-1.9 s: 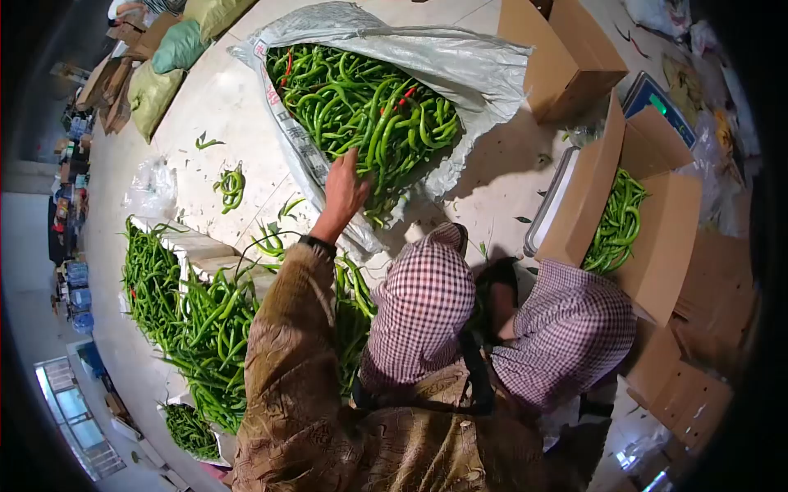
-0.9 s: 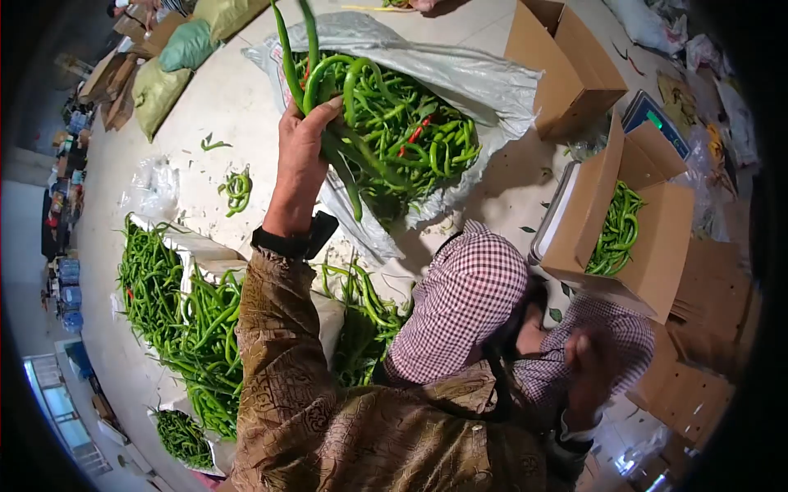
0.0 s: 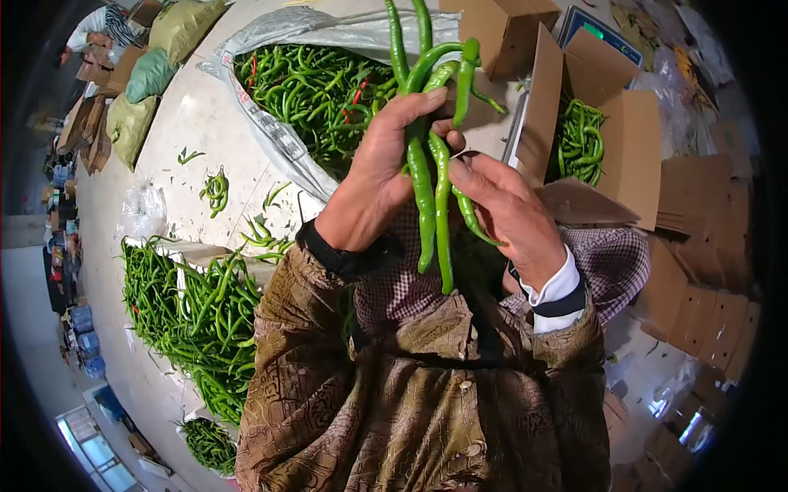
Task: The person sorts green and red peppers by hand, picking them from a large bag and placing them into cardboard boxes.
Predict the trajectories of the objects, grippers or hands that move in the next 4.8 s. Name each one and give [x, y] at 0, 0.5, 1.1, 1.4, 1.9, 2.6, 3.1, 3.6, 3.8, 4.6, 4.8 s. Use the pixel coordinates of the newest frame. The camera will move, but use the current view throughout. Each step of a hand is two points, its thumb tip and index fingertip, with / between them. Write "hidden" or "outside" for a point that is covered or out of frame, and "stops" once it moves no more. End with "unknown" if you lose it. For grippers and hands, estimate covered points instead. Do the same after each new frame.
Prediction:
bunch of green peppers: [427, 135] [470, 153] [447, 148] [443, 135] [461, 159] [463, 178] [488, 193] [481, 198] [485, 190] [537, 194] [559, 191]
left hand: [436, 89]/[445, 93] [495, 151]/[500, 131] [464, 126]/[472, 125] [472, 144]/[473, 129] [489, 192]/[487, 161] [469, 209]/[463, 187] [485, 232]/[483, 199] [487, 243]/[488, 194] [481, 234]/[470, 177] [469, 251]/[472, 237] [465, 252]/[463, 222]
right hand: [460, 160]/[436, 164] [504, 204]/[492, 202] [522, 245]/[507, 219] [524, 272]/[526, 238] [528, 149]/[501, 145] [511, 215]/[501, 206] [494, 224]/[492, 197] [496, 214]/[488, 200] [502, 193]/[493, 180] [588, 173]/[573, 164] [615, 168]/[596, 155]

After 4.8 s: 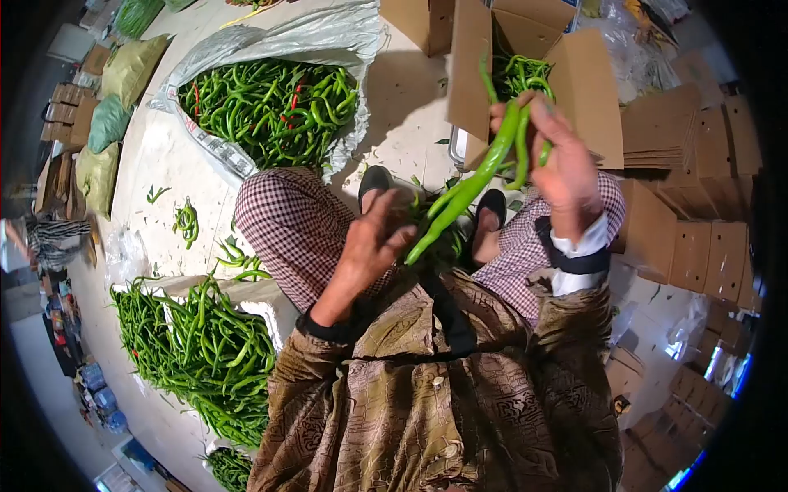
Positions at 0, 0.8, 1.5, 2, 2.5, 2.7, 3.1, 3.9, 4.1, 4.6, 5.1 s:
bunch of green peppers: [502, 148] [528, 94] hidden hidden hidden hidden hidden hidden hidden hidden hidden
bunch of curly green peppers: hidden hidden hidden [303, 92] [227, 74] [223, 75] [199, 55] [278, 86] [313, 106] [423, 143] [466, 164]
brownish green pepper: hidden hidden hidden hidden hidden hidden [193, 55] [284, 78] [326, 102] [428, 136] [462, 161]
left hand: [410, 231]/[403, 201] [290, 202]/[293, 196] [336, 116]/[319, 87] [301, 118]/[288, 94] [216, 93]/[206, 64] [204, 96]/[196, 69] [170, 67]/[167, 52] [227, 92]/[231, 66] [270, 115]/[273, 86] [360, 129]/[373, 110] [376, 132]/[379, 120]
right hand: [546, 102]/[521, 94] [445, 194]/[453, 184] [438, 227]/[437, 215] [423, 198]/[429, 192] [411, 187]/[410, 179] [412, 185]/[410, 178] [399, 185]/[404, 172] [311, 102]/[287, 89] [342, 113]/[332, 98] [404, 103]/[396, 92] [426, 136]/[417, 132]

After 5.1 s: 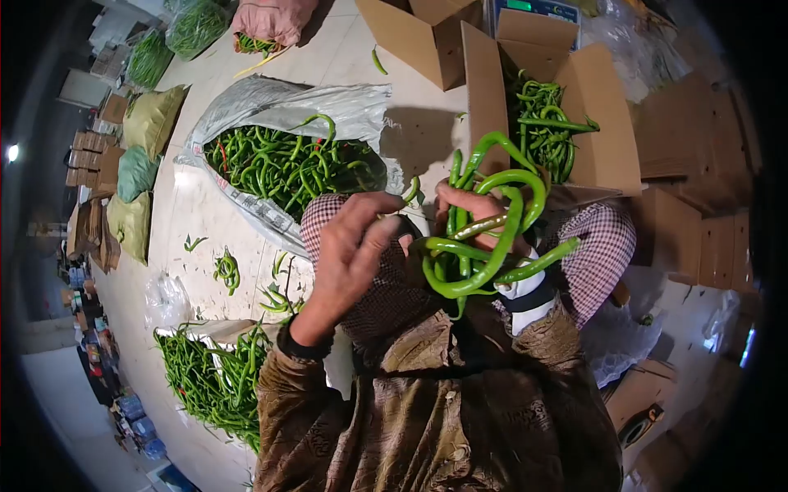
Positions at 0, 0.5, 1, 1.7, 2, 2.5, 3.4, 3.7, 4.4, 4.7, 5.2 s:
bunch of curly green peppers: [486, 228] [472, 231] [505, 245] [494, 231] [529, 231] [551, 201] [578, 212] [586, 213] [587, 213] [590, 199] [609, 208]
brownish green pepper: [483, 225] [453, 207] [416, 185] [448, 139] [416, 140] outside hidden hidden hidden hidden hidden
long green pepper: hidden hidden [336, 233] [442, 189] [514, 195] [533, 185] [522, 58] [574, 129] stops
long curved green pepper: [539, 262] [520, 275] [554, 270] [509, 312] [563, 300] [584, 271] [608, 276] [613, 275] [607, 281] [516, 216] [502, 186]
left hand: [400, 226]/[403, 210] [454, 259]/[460, 248] [377, 227]/[404, 217] [449, 195]/[447, 180] [420, 160]/[426, 158] outside [531, 97]/[514, 91] [546, 161]/[538, 151] [570, 280]/[588, 261] [502, 197]/[502, 173] [513, 190]/[517, 181]
right hand: [448, 207]/[439, 201] [456, 219]/[436, 214] [479, 229]/[463, 208] [468, 231]/[467, 196] [530, 216]/[504, 187] [554, 180]/[530, 163] [585, 176]/[563, 155] [596, 173]/[577, 158] [597, 177]/[581, 167] [603, 173]/[586, 156] [604, 204]/[589, 158]

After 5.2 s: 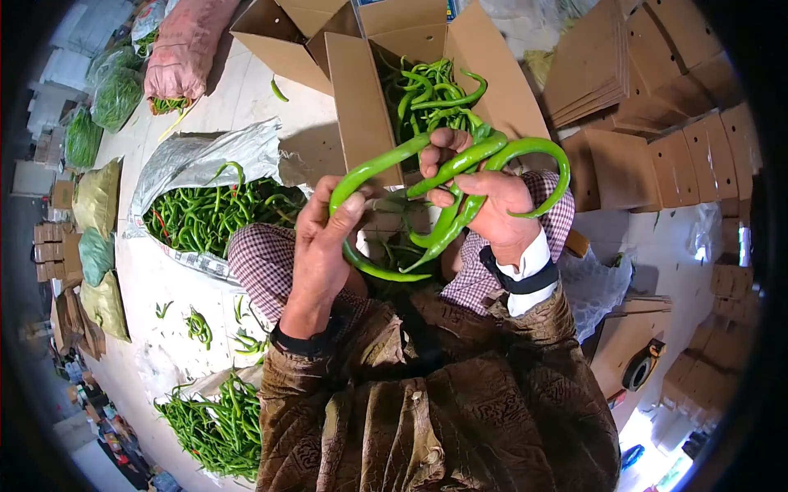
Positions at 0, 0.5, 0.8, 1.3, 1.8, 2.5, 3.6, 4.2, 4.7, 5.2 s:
bunch of curly green peppers: [478, 178] [451, 207] [522, 179] [443, 88] [424, 109] [424, 109] [424, 109] hidden hidden hidden
long curved green pepper: [345, 197] [355, 236] [342, 228] hidden hidden hidden hidden hidden hidden hidden
left hand: [355, 198]/[363, 186] [343, 187]/[354, 174] [319, 171]/[331, 159] [330, 115]/[339, 110] [223, 234]/[227, 231] [292, 297]/[296, 295] [306, 319]/[309, 315] [310, 323]/[311, 318] [242, 254]/[236, 249] [251, 221]/[224, 215]
right hand: [465, 177]/[436, 133] [428, 187]/[406, 174] [518, 126]/[490, 113] [467, 83]/[468, 62] [469, 158]/[473, 159] [461, 121]/[453, 117] [437, 125]/[452, 115] [467, 146]/[474, 138] [421, 129]/[418, 114] [356, 254]/[356, 249]

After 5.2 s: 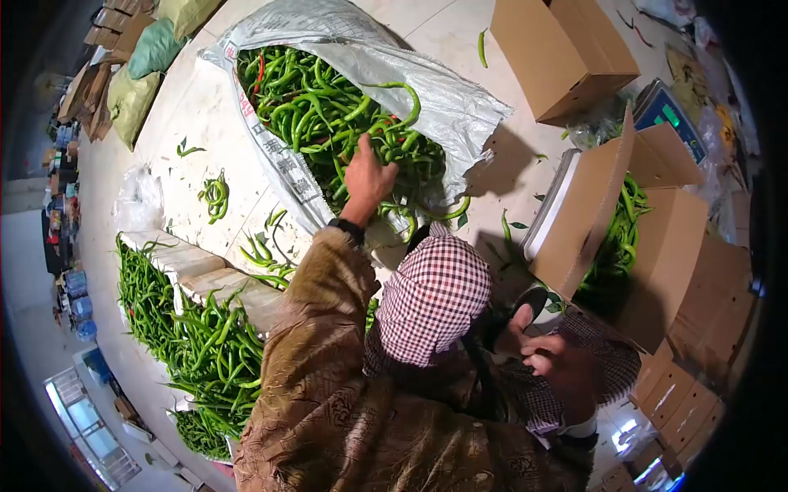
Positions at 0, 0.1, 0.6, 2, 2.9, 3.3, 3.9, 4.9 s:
bunch of green peppers: [384, 145] [389, 150] [337, 114] [523, 258] [505, 269] [508, 268] [504, 255] [507, 253]
left hand: [390, 169]/[363, 136] [383, 171]/[359, 138] [314, 150]/[303, 118] [523, 381]/[548, 358] [509, 363]/[544, 367] [531, 359]/[530, 307] [525, 323]/[521, 282] [525, 366]/[542, 302]
right hand: [538, 358]/[533, 347] [527, 358]/[523, 347] [503, 353]/[500, 341] [593, 393]/[590, 355] [542, 340]/[545, 320] [552, 342]/[565, 319] [538, 370]/[541, 346] [511, 376]/[554, 309]

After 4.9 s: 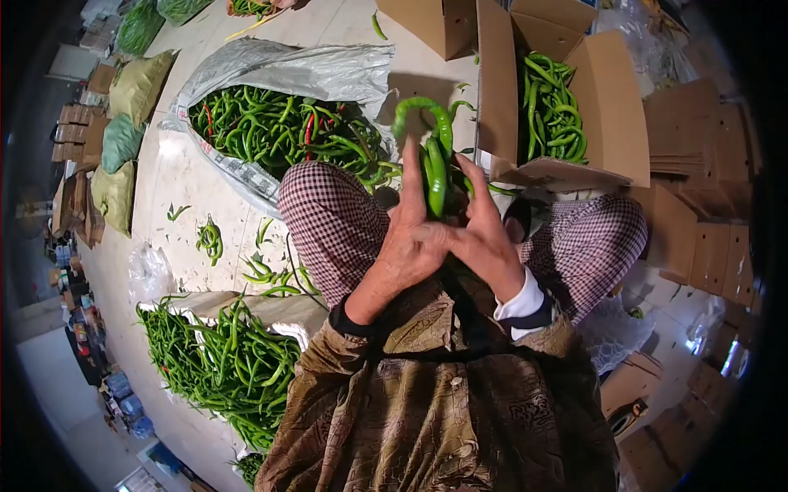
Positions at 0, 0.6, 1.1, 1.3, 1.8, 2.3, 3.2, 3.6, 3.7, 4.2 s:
bunch of green peppers: [433, 160] [462, 162] [514, 161] [559, 136] [565, 108] [553, 97] stops
curved green pepper: [458, 108] [458, 108] [458, 108] [458, 108] [458, 108] [458, 108] [592, 130] [578, 163] [577, 157] hidden
left hand: [451, 219]/[406, 137] [456, 208]/[406, 142] [338, 216]/[341, 182] [295, 182]/[299, 156] [353, 153]/[358, 141] [433, 141]/[443, 118] [570, 94]/[570, 71] [549, 147]/[560, 142] [558, 137]/[567, 130] [286, 137]/[290, 131]
right hand: [426, 223]/[450, 154] [450, 194]/[459, 148] [557, 161]/[526, 120] [609, 129]/[573, 89] [615, 88]/[605, 79] [473, 204]/[470, 188] [466, 208]/[461, 184] [471, 205]/[467, 189] [472, 206]/[467, 190] [476, 229]/[465, 210]

